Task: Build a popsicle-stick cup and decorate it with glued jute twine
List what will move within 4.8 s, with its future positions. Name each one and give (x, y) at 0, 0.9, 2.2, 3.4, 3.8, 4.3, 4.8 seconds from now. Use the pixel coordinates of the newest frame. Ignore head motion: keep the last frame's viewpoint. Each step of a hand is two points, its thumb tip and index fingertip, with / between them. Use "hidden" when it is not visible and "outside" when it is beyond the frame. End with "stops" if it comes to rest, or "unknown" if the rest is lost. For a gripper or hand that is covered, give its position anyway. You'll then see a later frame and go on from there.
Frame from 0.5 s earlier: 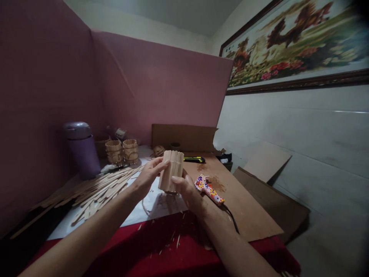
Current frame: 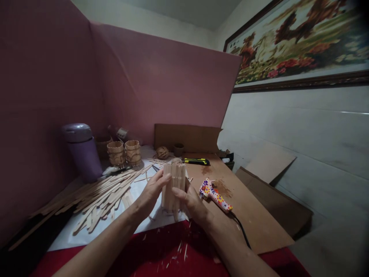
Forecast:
popsicle-stick cup: (174, 185) (173, 187) (177, 185) (178, 182) (178, 182) (180, 179) (152, 166)
left hand: (170, 173)/(176, 167) (169, 182)/(175, 173) (166, 177)/(168, 180) (170, 180)/(173, 181) (168, 178)/(172, 180) (176, 176)/(175, 171) (153, 160)/(156, 159)
right hand: (173, 189)/(170, 173) (167, 191)/(175, 169) (171, 189)/(177, 168) (168, 191)/(184, 166) (167, 189)/(184, 166) (172, 185)/(187, 166) (194, 172)/(193, 172)

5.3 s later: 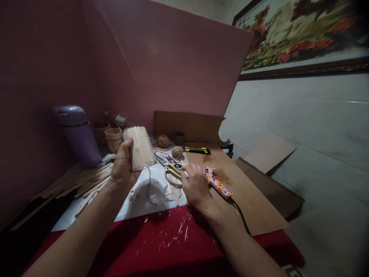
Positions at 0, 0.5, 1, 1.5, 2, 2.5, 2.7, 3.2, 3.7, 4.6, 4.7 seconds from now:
popsicle-stick cup: (140, 148) (147, 151) (156, 156) (158, 158) (163, 161) (158, 167) (160, 169) (162, 173) stops
black and yellow utility knife: (197, 150) (197, 150) (197, 150) (192, 146) (203, 141) (190, 150) (180, 155) (175, 154) (173, 154) (175, 155) (176, 157)
gold-handled scissors: (171, 168) (171, 170) (178, 183) stops
left hand: (135, 137)/(142, 135) (143, 141)/(149, 139) (156, 151)/(160, 149) (158, 155)/(162, 152) (163, 161)/(166, 158) (158, 163)/(164, 164) (159, 164)/(164, 166) (166, 166)/(170, 160) (166, 168)/(168, 159) (166, 168)/(166, 167) (166, 169)/(165, 168)
right hand: (182, 170)/(181, 172) (178, 179)/(179, 175) (200, 153)/(197, 154) (200, 153)/(196, 150) (198, 155)/(198, 151) (189, 166)/(190, 160) (186, 172)/(182, 161) (189, 172)/(181, 156) (189, 172)/(180, 157) (189, 166)/(180, 153) (189, 165)/(180, 152)

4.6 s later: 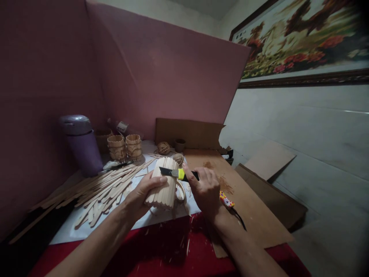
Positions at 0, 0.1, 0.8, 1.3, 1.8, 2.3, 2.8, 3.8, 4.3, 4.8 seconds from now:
black and yellow utility knife: (182, 174) (182, 174) (181, 178) (183, 176) (191, 174) (184, 177) (184, 178) (189, 182) (193, 185) (193, 185)
left hand: (169, 179)/(169, 177) (169, 179)/(167, 177) (165, 179)/(168, 165) (170, 181)/(170, 166) (166, 180)/(167, 164) (172, 183)/(171, 167) (167, 181)/(168, 165) (176, 189)/(173, 166) (172, 188)/(172, 170) (174, 185)/(172, 167)
right hand: (190, 175)/(182, 162) (191, 174)/(182, 162) (188, 181)/(184, 163) (189, 177)/(183, 162) (193, 176)/(193, 158) (190, 177)/(185, 162) (187, 181)/(183, 166) (181, 172)/(178, 169) (195, 161)/(193, 166) (177, 178)/(176, 177)

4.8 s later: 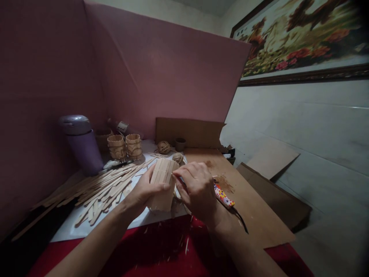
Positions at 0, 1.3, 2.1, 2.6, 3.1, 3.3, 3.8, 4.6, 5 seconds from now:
left hand: (172, 184)/(170, 165) (162, 179)/(167, 163) (171, 185)/(172, 171) (170, 183)/(173, 172) (168, 183)/(171, 171) (171, 186)/(172, 172) (162, 179)/(168, 166) (169, 185)/(169, 172) (169, 182)/(170, 168)
right hand: (175, 176)/(174, 176) (180, 175)/(176, 176) (179, 178)/(176, 183) (181, 176)/(179, 177) (177, 177)/(175, 178) (177, 179)/(176, 182) (195, 170)/(190, 169) (179, 180)/(176, 184) (183, 177)/(178, 178)

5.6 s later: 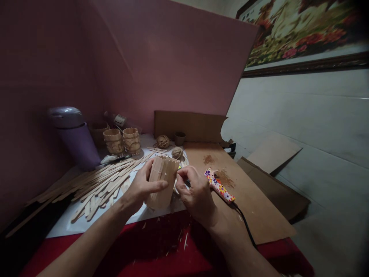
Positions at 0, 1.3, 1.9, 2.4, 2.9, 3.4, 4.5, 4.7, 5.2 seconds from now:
left hand: (170, 181)/(167, 163) (165, 179)/(170, 165) (163, 177)/(171, 167) (175, 185)/(172, 169) (170, 178)/(172, 169) (175, 184)/(170, 169) (169, 178)/(171, 168) (169, 179)/(171, 168) (176, 184)/(170, 169)
right hand: (180, 175)/(177, 178) (185, 169)/(183, 172) (181, 174)/(177, 173) (179, 175)/(177, 178) (187, 172)/(184, 173) (178, 177)/(175, 180) (192, 169)/(188, 167) (185, 174)/(178, 173) (179, 176)/(176, 179)

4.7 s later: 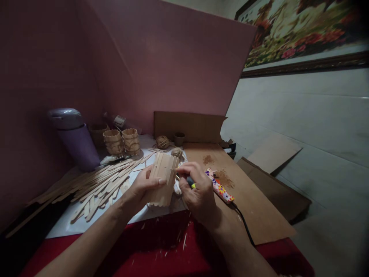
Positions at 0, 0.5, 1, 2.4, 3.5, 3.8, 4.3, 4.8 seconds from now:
popsicle-stick cup: (163, 180) (165, 183) (164, 182) (165, 183) (164, 182) (167, 180) (151, 164) (129, 154)
left hand: (168, 180)/(170, 169) (175, 184)/(169, 169) (171, 181)/(168, 168) (170, 182)/(171, 168) (170, 184)/(169, 168) (171, 181)/(170, 167) (152, 166)/(153, 155) (129, 150)/(134, 146)
right hand: (183, 175)/(177, 173) (178, 176)/(175, 179) (178, 176)/(175, 177) (179, 175)/(176, 177) (179, 175)/(176, 179) (181, 174)/(178, 175) (192, 165)/(187, 166) (197, 165)/(194, 167)

